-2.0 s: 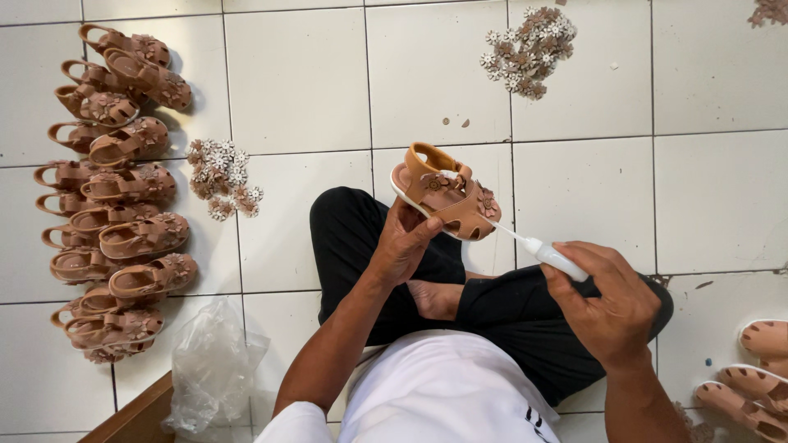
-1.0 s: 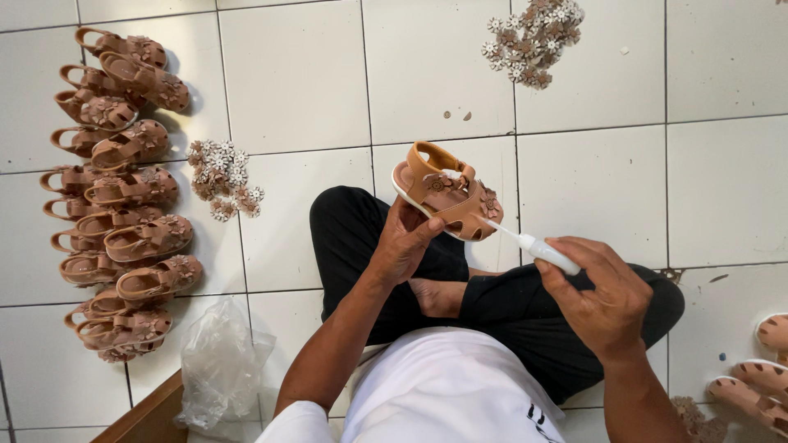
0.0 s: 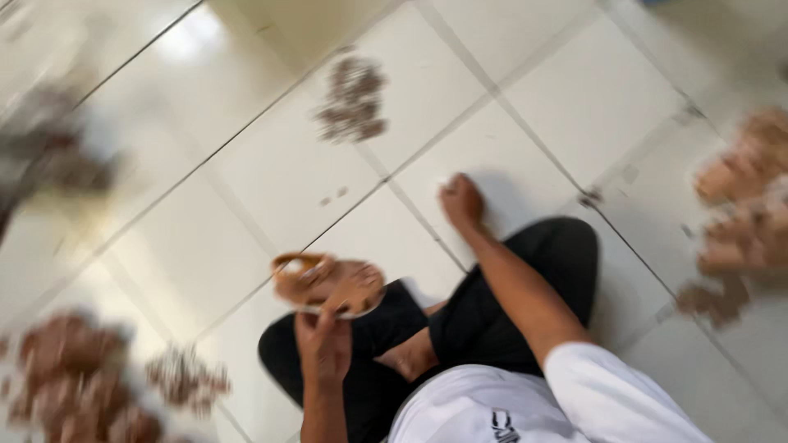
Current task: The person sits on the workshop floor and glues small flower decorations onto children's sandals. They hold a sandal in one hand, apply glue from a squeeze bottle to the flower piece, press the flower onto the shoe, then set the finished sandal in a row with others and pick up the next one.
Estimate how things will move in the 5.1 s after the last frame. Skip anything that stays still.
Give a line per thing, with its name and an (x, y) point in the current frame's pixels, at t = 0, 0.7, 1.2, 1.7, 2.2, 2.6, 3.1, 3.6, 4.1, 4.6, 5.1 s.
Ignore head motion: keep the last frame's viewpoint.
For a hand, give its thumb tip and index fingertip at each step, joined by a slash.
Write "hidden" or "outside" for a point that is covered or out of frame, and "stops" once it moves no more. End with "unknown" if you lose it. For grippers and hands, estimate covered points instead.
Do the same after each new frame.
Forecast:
tan child's sandal with flowers: (329, 284) (386, 263) (356, 261) (321, 232) (321, 218) (326, 219) (327, 215) (348, 244) (349, 263) (364, 260) (387, 256)
small flower decoration: hidden hidden hidden hidden hidden hidden (379, 148) (377, 249) (384, 262) (388, 285) (394, 288)
left hand: (328, 309)/(318, 284) (382, 290)/(373, 264) (353, 289)/(348, 253) (318, 254)/(316, 231) (317, 236)/(317, 218) (323, 235)/(324, 219) (325, 236)/(323, 213) (356, 270)/(340, 237) (362, 290)/(343, 254) (346, 284)/(357, 246) (350, 264)/(387, 252)
right hand: (437, 181)/(450, 181) (446, 226)/(456, 216) (423, 247)/(425, 238) (360, 122)/(363, 112) (356, 115)/(358, 107) (355, 123)/(358, 119) (386, 146)/(384, 142) (387, 252)/(393, 247) (389, 266)/(394, 262) (418, 258)/(416, 251) (407, 288)/(401, 268)

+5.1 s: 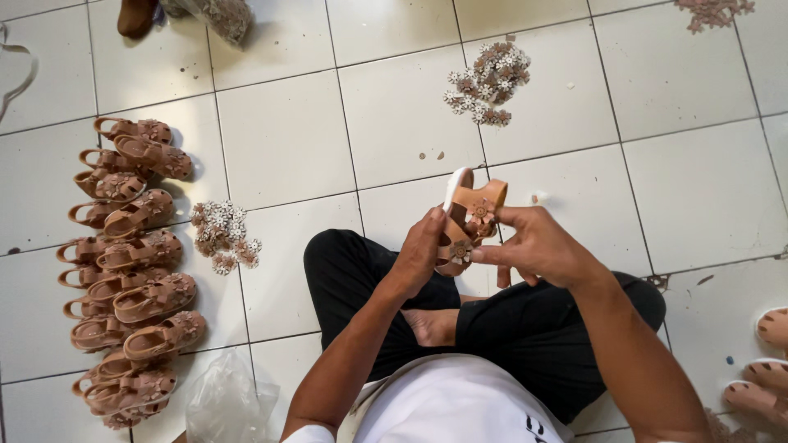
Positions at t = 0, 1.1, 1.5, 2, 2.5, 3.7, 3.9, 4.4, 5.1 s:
tan child's sandal with flowers: (469, 221) (480, 238) (458, 229) (459, 222) (457, 228) (320, 276) (286, 270) (179, 179) (193, 183)
small flower decoration: (459, 252) (447, 246) (443, 244) (452, 241) (448, 247) hidden hidden hidden hidden
left hand: (437, 209)/(462, 221) (456, 224)/(470, 243) (427, 215)/(464, 227) (425, 212)/(458, 229) (425, 219)/(459, 225) (289, 283)/(290, 275) (254, 274)/(256, 272) (154, 194)/(158, 198) (264, 214)/(241, 200)
right hand: (477, 255)/(476, 238) (459, 263)/(464, 274) (478, 248)/(484, 218) (461, 254)/(461, 237) (465, 259)/(472, 252) (409, 312)/(398, 286) (406, 309)/(399, 289) (421, 307)/(425, 291) (426, 312)/(432, 300)

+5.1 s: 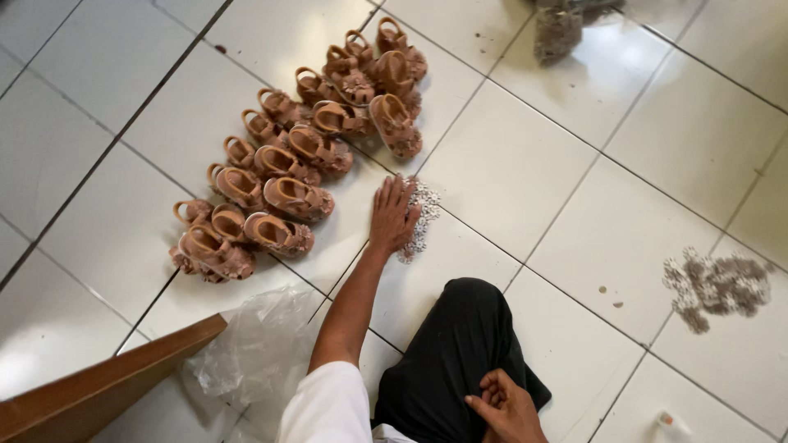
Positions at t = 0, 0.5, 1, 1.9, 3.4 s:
left hand: (421, 199)/(413, 171) (509, 285)/(516, 275) (503, 339)/(530, 319) outside outside
right hand: (470, 399)/(481, 392) (520, 398)/(527, 387) (508, 407)/(513, 403) outside outside

